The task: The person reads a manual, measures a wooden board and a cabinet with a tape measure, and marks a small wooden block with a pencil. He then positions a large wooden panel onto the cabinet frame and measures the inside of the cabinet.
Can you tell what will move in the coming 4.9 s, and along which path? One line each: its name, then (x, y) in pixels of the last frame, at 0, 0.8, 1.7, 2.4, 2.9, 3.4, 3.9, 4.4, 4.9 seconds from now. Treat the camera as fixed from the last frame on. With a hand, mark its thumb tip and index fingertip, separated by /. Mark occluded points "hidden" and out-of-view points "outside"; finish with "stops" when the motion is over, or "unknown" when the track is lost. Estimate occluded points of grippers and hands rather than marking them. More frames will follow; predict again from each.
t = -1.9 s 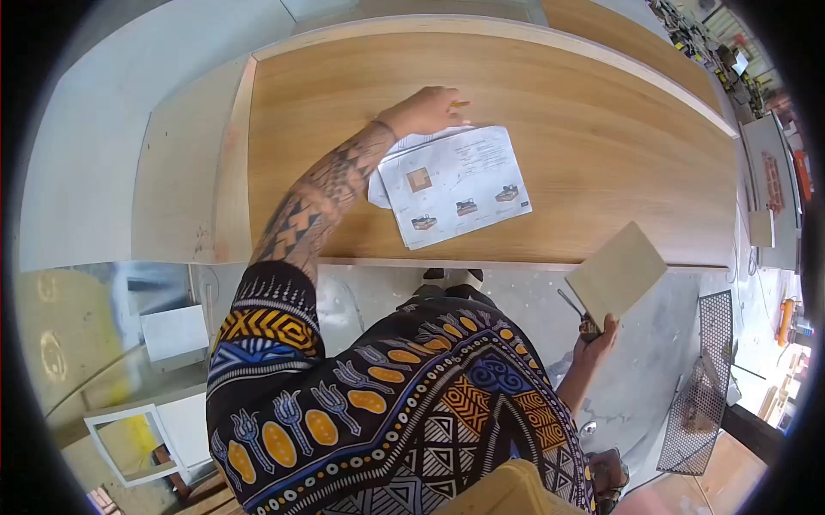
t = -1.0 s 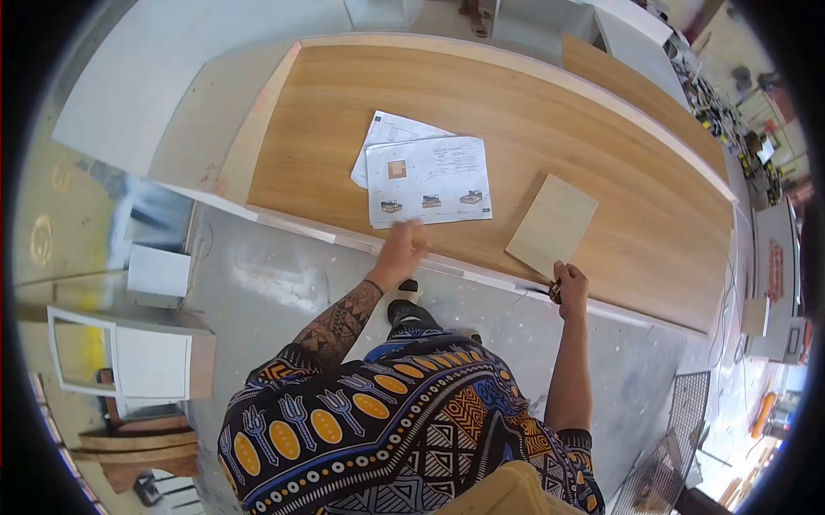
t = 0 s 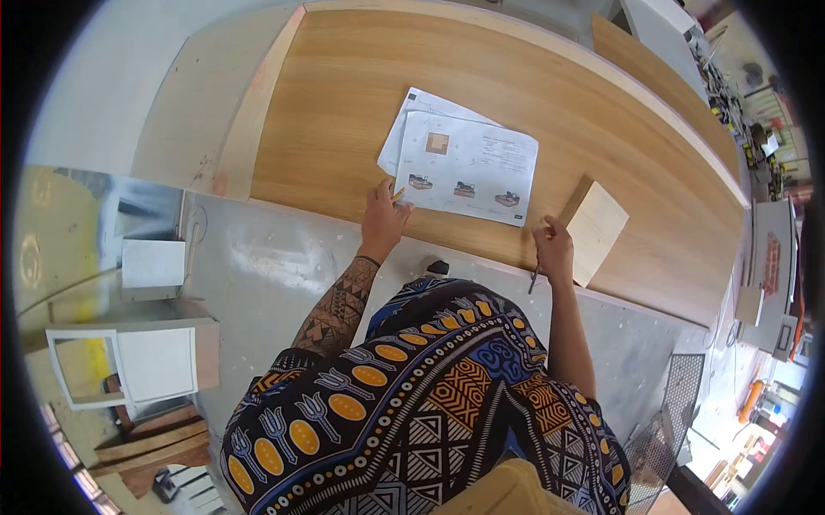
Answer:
tape measure with strap: (540, 252) (524, 235) stops
left hand: (411, 207)/(390, 180) (411, 201)/(372, 154) (407, 202)/(376, 153) (406, 202)/(381, 161) (407, 200)/(381, 159) (406, 199)/(382, 160) (405, 200)/(383, 163) stops
right hand: (537, 229)/(545, 222) (519, 229)/(529, 212) stops

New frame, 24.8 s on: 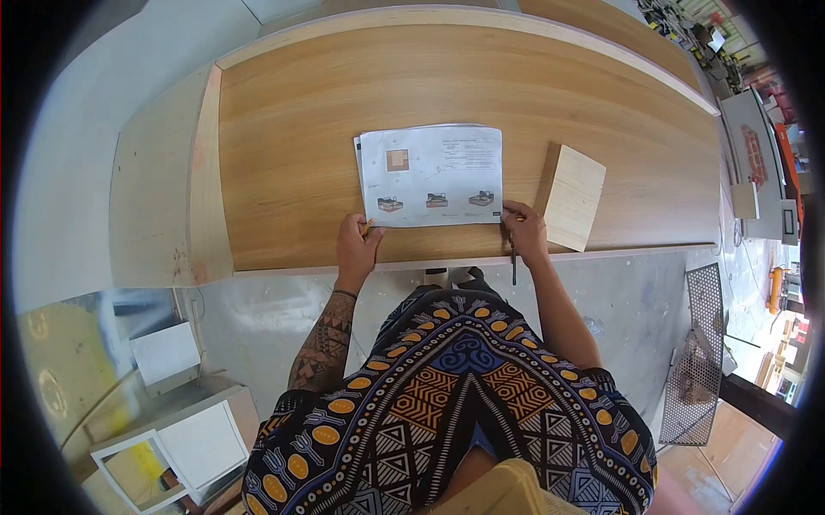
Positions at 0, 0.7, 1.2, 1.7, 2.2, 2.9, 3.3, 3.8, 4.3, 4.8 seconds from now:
printed paper manual: (431, 175) (431, 176) (431, 176) (430, 175) (431, 176) (432, 174) (433, 176) (433, 175) (432, 172) (427, 151)
tape measure with strap: (508, 228) (507, 227) (507, 227) (507, 227) (508, 228) (507, 229) (508, 231) (507, 230) (508, 229) (524, 200)
yellow pencil: (366, 227) (366, 226) (367, 226) (366, 226) (367, 227) (364, 225) (363, 220) (360, 216) (355, 223) (333, 225)
left hand: (382, 229)/(366, 222) (382, 229)/(366, 222) (382, 229)/(365, 222) (381, 229)/(364, 222) (381, 229)/(365, 222) (385, 231)/(365, 220) (382, 223)/(364, 221) (381, 215)/(370, 219) (379, 220)/(375, 213) (363, 221)/(353, 206)
right hand: (504, 215)/(505, 206) (505, 214)/(506, 206) (505, 214)/(505, 206) (504, 213)/(505, 205) (505, 214)/(505, 204) (506, 216)/(504, 206) (505, 216)/(502, 205) (505, 217)/(504, 205) (503, 208)/(502, 204) (505, 167)/(495, 171)

